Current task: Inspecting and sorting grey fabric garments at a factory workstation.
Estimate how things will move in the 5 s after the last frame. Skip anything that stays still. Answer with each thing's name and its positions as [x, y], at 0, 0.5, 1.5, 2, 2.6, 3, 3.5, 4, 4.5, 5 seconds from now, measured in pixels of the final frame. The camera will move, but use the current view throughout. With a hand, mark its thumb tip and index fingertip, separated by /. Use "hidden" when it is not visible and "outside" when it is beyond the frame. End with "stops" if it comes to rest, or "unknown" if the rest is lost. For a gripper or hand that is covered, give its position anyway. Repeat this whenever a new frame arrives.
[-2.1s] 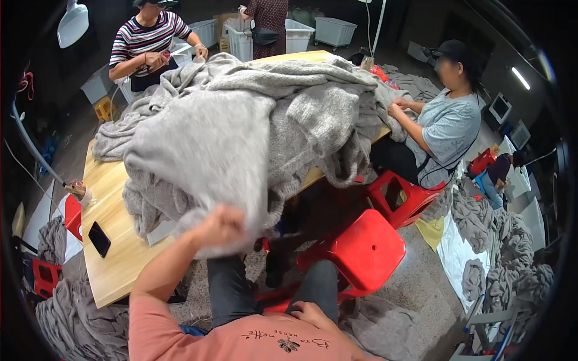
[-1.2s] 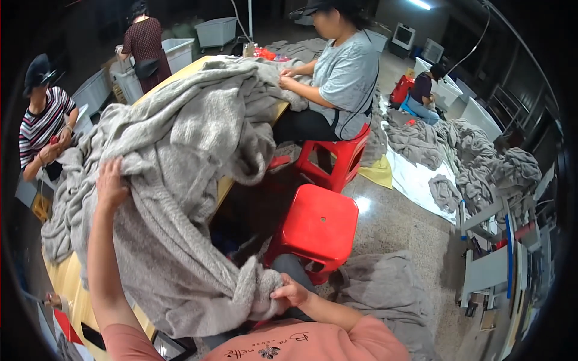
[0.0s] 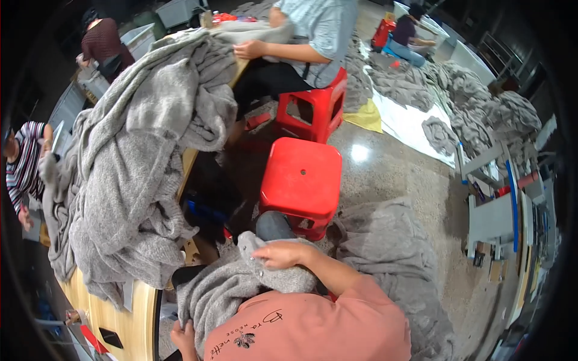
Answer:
grey knit cardigan: [230, 284] [228, 290] [207, 311] [211, 310] [207, 308] [202, 310] [207, 306] [239, 275] [241, 274] [223, 287]
left hand: [188, 325]/[184, 324] [180, 310]/[181, 306] [215, 288]/[213, 283] [212, 287]/[211, 285] [221, 276]/[222, 266] [224, 267]/[227, 266] [240, 277]/[239, 275] [223, 289]/[222, 286] [218, 279]/[218, 281] [222, 287]/[223, 291]
right hand: [265, 260]/[255, 252] [250, 256]/[251, 254] [249, 251]/[245, 244] [253, 257]/[249, 257] [231, 268]/[225, 257] [222, 269]/[221, 271] [229, 271]/[231, 272] [225, 285]/[225, 282] [236, 297]/[234, 297] [228, 286]/[227, 287]

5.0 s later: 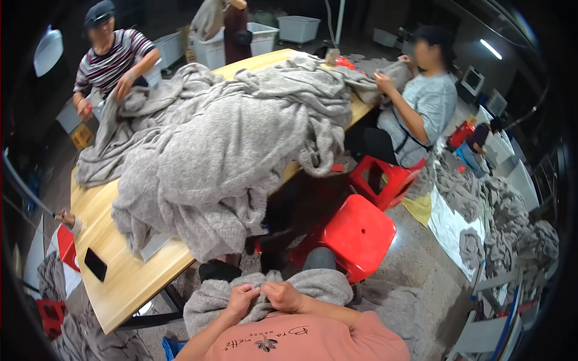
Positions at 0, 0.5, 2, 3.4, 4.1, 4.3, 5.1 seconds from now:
grey knit cardigan: [262, 291] [262, 294] [252, 297] [254, 294] [252, 293] [250, 292] [254, 294]
left hand: [260, 290]/[258, 294] [256, 292]/[257, 290] [256, 297]/[253, 299] [216, 276]/[219, 274] [225, 263]/[229, 263] [221, 265]/[225, 263] [212, 301]/[215, 302]
right hand: [268, 292]/[268, 292] [267, 293]/[260, 288] [255, 292]/[255, 292] [286, 276]/[283, 271] [270, 272]/[264, 262] [277, 280]/[271, 275] [309, 310]/[296, 309]

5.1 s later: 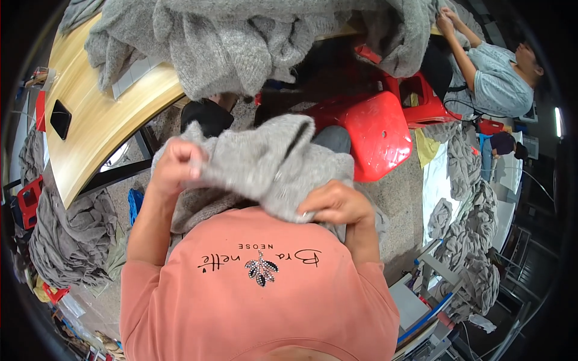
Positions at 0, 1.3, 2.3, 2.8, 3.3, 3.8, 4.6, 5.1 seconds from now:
left hand: [195, 166]/[197, 164] [246, 189]/[264, 162] [242, 175]/[246, 170] [241, 174]/[244, 169] [243, 171]/[241, 167] [246, 175]/[253, 168] [241, 174]/[245, 174] [245, 183]/[243, 172]
right hand: [318, 207]/[304, 200] [258, 196]/[252, 195] [257, 180]/[264, 179] [250, 177]/[258, 174] [248, 177]/[248, 168] [259, 172]/[260, 169] [251, 179]/[252, 182] [253, 178]/[254, 179]

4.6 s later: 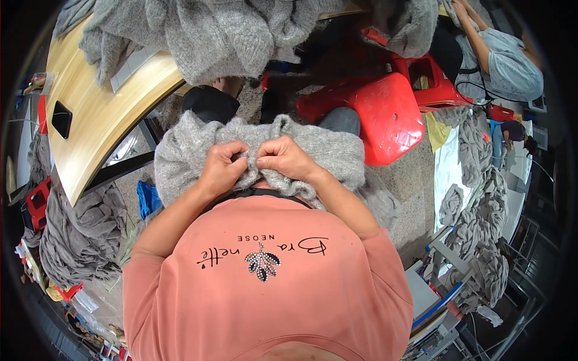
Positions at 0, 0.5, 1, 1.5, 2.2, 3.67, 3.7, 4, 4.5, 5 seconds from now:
grey knit cardigan: [255, 153] [256, 151] [255, 148] [254, 147] [256, 147] [261, 140] [262, 139] [260, 140] stops
left hand: [247, 159]/[250, 159] [251, 168]/[248, 157] [241, 157]/[247, 150] [239, 158]/[242, 153] [216, 156]/[223, 144] [265, 148]/[266, 152] [264, 147]/[265, 151] [253, 150]/[260, 145] [253, 162]/[259, 156] [242, 135]/[244, 131]
right hand: [257, 164]/[259, 167] [259, 163]/[260, 164] [261, 154]/[260, 155] [257, 157]/[255, 160] [286, 174]/[287, 163] [282, 158]/[276, 153] [282, 156]/[275, 151] [277, 154]/[267, 145] [276, 154]/[267, 146] [311, 134]/[306, 118]

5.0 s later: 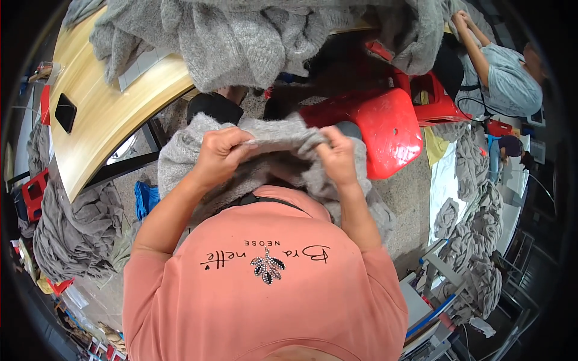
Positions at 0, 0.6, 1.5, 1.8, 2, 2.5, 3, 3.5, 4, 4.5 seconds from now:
left hand: [249, 145]/[252, 141] [262, 155]/[264, 154] [250, 132]/[254, 129] [249, 134]/[250, 132] [265, 139]/[263, 140] [275, 156]/[275, 163] [267, 160]/[268, 155] [261, 159]/[263, 157] [258, 164]/[264, 158] [261, 158]/[265, 152]
right hand: [315, 147]/[311, 132] [278, 152]/[276, 147] [312, 162]/[310, 147] [326, 162]/[317, 142] [325, 169]/[317, 159] [289, 171]/[287, 166] [284, 164]/[276, 158] [283, 164]/[277, 155] [280, 163]/[276, 158] [280, 150]/[273, 143]

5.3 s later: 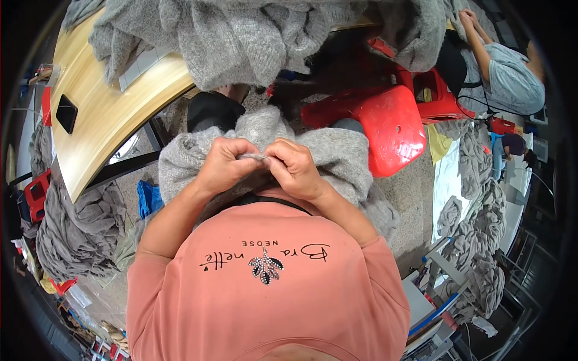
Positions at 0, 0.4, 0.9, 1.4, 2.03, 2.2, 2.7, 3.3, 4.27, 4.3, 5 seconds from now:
left hand: [261, 161]/[258, 161] [240, 138]/[240, 138] [214, 125]/[221, 123] [234, 134]/[236, 131] [262, 164]/[264, 160] [261, 164]/[262, 162] [263, 164]/[264, 162] [254, 154]/[258, 153] stops
right hand: [269, 159]/[268, 158] [298, 158]/[307, 145] [297, 164]/[299, 144] [308, 161]/[305, 153] [279, 163]/[275, 157] [277, 166]/[273, 160] [277, 164]/[272, 162] [278, 154]/[273, 149] [276, 158]/[272, 154] [276, 158]/[272, 155] [269, 152]/[267, 147]

